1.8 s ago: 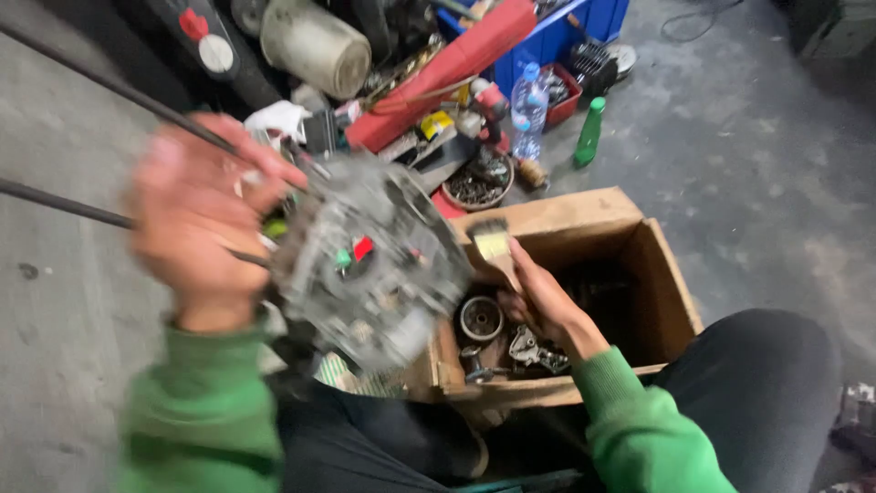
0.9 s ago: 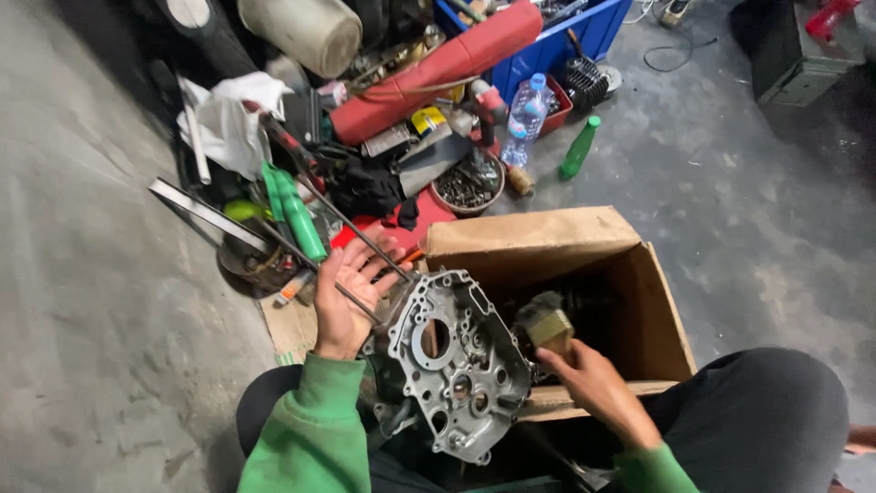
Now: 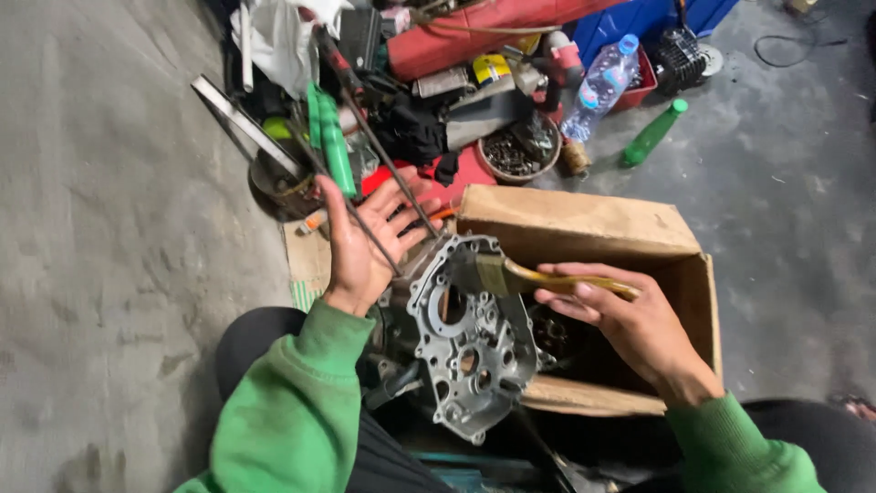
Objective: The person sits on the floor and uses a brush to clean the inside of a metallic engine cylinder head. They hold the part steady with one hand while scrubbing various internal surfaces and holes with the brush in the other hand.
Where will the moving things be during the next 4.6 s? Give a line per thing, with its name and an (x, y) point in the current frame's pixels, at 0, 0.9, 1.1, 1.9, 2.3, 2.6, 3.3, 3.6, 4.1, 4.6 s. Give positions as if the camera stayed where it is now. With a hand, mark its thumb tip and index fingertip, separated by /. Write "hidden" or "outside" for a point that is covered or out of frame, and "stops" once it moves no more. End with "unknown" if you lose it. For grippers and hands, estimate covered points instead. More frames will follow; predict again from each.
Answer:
paintbrush with yellow wooden handle: (541, 281) (557, 282) (565, 274) (565, 277) (539, 288) (530, 303) (534, 296) (549, 282) (527, 311) (525, 309)
left hand: (314, 182)/(414, 171) (335, 165)/(428, 162) (359, 169)/(430, 164) (386, 177)/(430, 166) (385, 174)/(427, 162) (390, 173)/(425, 161) (363, 161)/(426, 159) stops
right hand: (571, 285)/(554, 266) (598, 266)/(571, 274) (600, 254)/(577, 263) (598, 263)/(578, 272) (571, 276)/(551, 279) (563, 292)/(544, 295) (581, 284)/(552, 281) (585, 270)/(557, 270) (569, 292)/(545, 294) (550, 298)/(535, 292)

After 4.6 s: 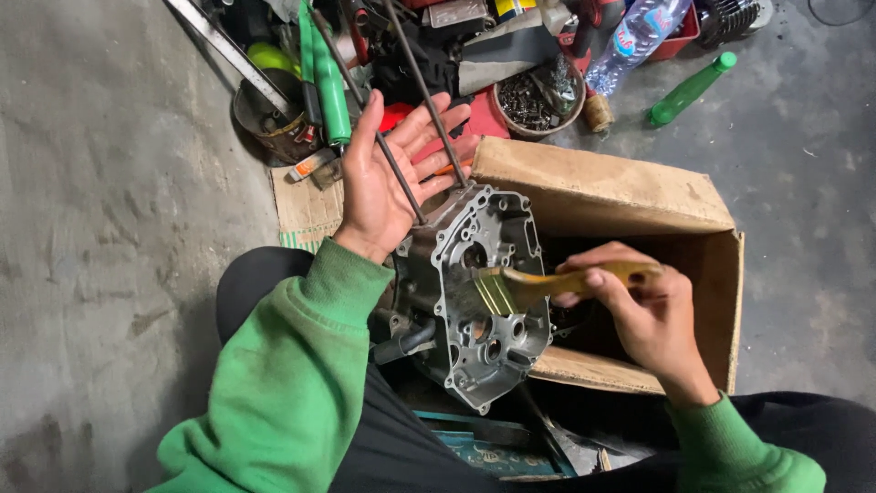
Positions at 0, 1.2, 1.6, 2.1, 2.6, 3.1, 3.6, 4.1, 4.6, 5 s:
paintbrush with yellow wooden handle: (552, 285) (554, 301) (558, 300) (557, 301) (561, 304) (603, 244) (581, 261) (557, 266) (609, 241) (538, 278)
left hand: (372, 94)/(449, 95) (374, 100)/(448, 96) (371, 105)/(444, 98) (372, 107)/(444, 98) (376, 105)/(444, 97) (378, 106)/(444, 96) (376, 103)/(446, 98) (383, 106)/(453, 100) (396, 102)/(467, 96) (383, 105)/(454, 97)
right hand: (583, 274)/(565, 266) (578, 297)/(571, 288) (596, 279)/(589, 278) (582, 290)/(578, 285) (585, 299)/(581, 287) (644, 228)/(645, 229) (634, 254)/(626, 241) (615, 269)/(605, 256) (640, 261)/(638, 247) (516, 351)/(511, 332)

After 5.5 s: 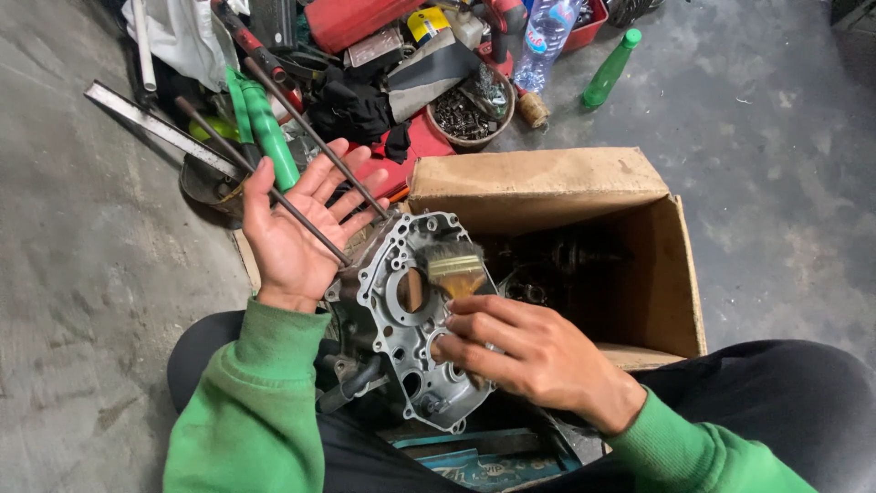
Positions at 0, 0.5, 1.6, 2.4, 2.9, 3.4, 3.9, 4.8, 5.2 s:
paintbrush with yellow wooden handle: (461, 293) (487, 263) (521, 285) (521, 288) (520, 294) (511, 307) (480, 328) (483, 338) (480, 331)
right hand: (460, 360)/(438, 344) (506, 297)/(500, 280) (528, 280)/(528, 281) (526, 292)/(521, 284) (523, 290)/(514, 285) (514, 308)/(502, 301) (486, 327)/(471, 322) (483, 339)/(485, 345) (484, 332)/(475, 328)

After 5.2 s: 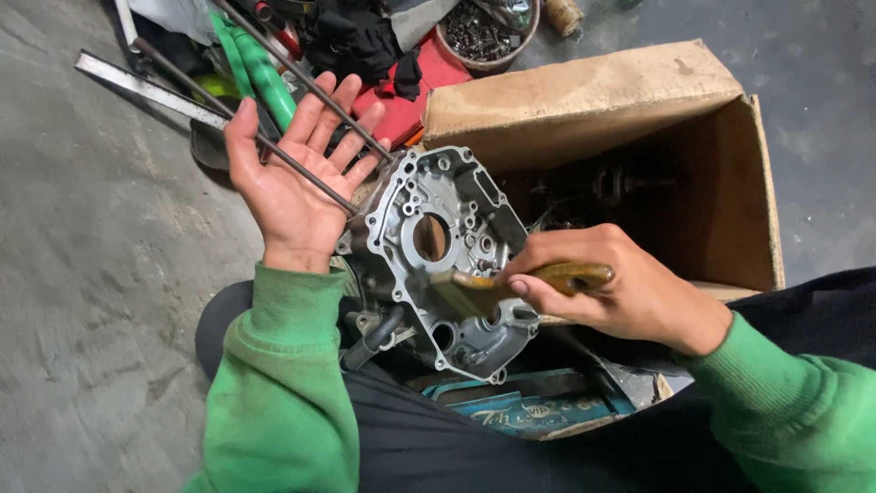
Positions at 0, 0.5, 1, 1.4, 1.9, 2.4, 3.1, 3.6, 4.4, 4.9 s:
silver engine casing with two long studs: (442, 263) (441, 262) (442, 263) (445, 264) (450, 269) (447, 269) (386, 302) (417, 287) (434, 272) (444, 266)
paintbrush with yellow wooden handle: (509, 288) (508, 294) (519, 284) (519, 261) (530, 239) (552, 202) (544, 250) (544, 224) (525, 285) (547, 320)
left hand: (251, 108)/(335, 74) (251, 110)/(334, 73) (249, 112)/(334, 73) (252, 114)/(336, 70) (254, 113)/(350, 67) (244, 113)/(352, 65) (217, 155)/(350, 121) (252, 122)/(350, 108) (315, 100)/(355, 98) (324, 96)/(353, 95)
right hand: (514, 290)/(503, 284) (519, 298)/(496, 295) (528, 295)/(499, 282) (537, 280)/(505, 247) (551, 243)/(523, 221) (586, 171)/(554, 186) (598, 234)/(556, 230) (588, 206)/(553, 206) (550, 272)/(524, 263) (555, 307)/(568, 328)

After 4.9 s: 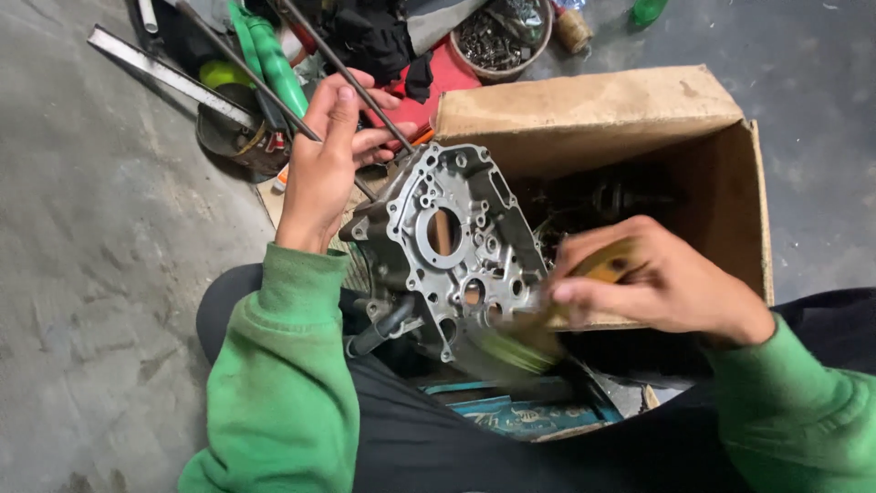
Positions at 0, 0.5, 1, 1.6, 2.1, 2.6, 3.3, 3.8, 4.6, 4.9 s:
silver engine casing with two long studs: (449, 262) (451, 260) (454, 256) (455, 258) (458, 258) (460, 258) (463, 266) (470, 269) (442, 278) (438, 279)
paintbrush with yellow wooden handle: (550, 315) (557, 322) (593, 264) (566, 266) (568, 262) (582, 225) (570, 231) (587, 194) (567, 233) (566, 213)
left hand: (347, 87)/(373, 89) (348, 87)/(372, 89) (348, 88)/(372, 92) (348, 91)/(367, 91) (351, 92)/(370, 96) (352, 94)/(369, 94) (355, 96)/(378, 88) (361, 99)/(380, 90) (363, 112)/(375, 99) (364, 111)/(376, 104)
right hand: (559, 302)/(569, 325) (560, 322)/(564, 339) (601, 276)/(584, 257) (561, 262)/(555, 267) (576, 266)/(561, 252) (588, 222)/(575, 217) (581, 240)/(564, 227) (595, 201)/(584, 187) (583, 213)/(568, 225) (581, 202)/(563, 207)

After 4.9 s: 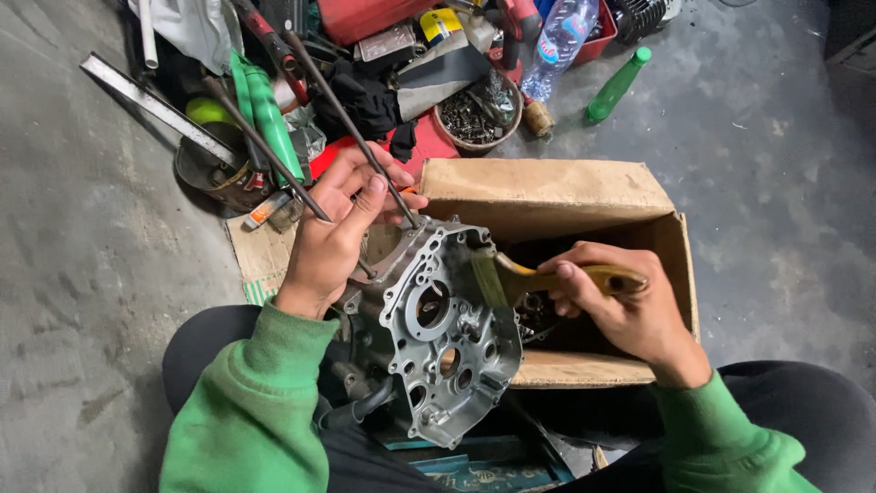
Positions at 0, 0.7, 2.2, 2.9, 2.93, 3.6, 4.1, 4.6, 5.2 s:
silver engine casing with two long studs: (431, 330) (455, 328) (443, 321) (433, 315) (432, 316) (430, 309) (436, 309) (436, 310) (427, 310)
paintbrush with yellow wooden handle: (545, 279) (606, 269) (585, 268) (571, 300) (573, 312) (565, 325) (562, 288) (561, 308) (539, 315)
left hand: (383, 177)/(391, 171) (386, 183)/(396, 170) (354, 167)/(361, 152) (347, 166)/(356, 152) (347, 165)/(356, 151) (350, 164)/(358, 158) (358, 164)/(363, 155) stops
right hand: (558, 271)/(542, 274) (638, 251)/(600, 260) (594, 253)/(583, 272) (564, 286)/(569, 299) (563, 288)/(569, 299) (542, 304)/(593, 321) (560, 277)/(560, 290) (549, 295)/(584, 324) (547, 297)/(556, 331)

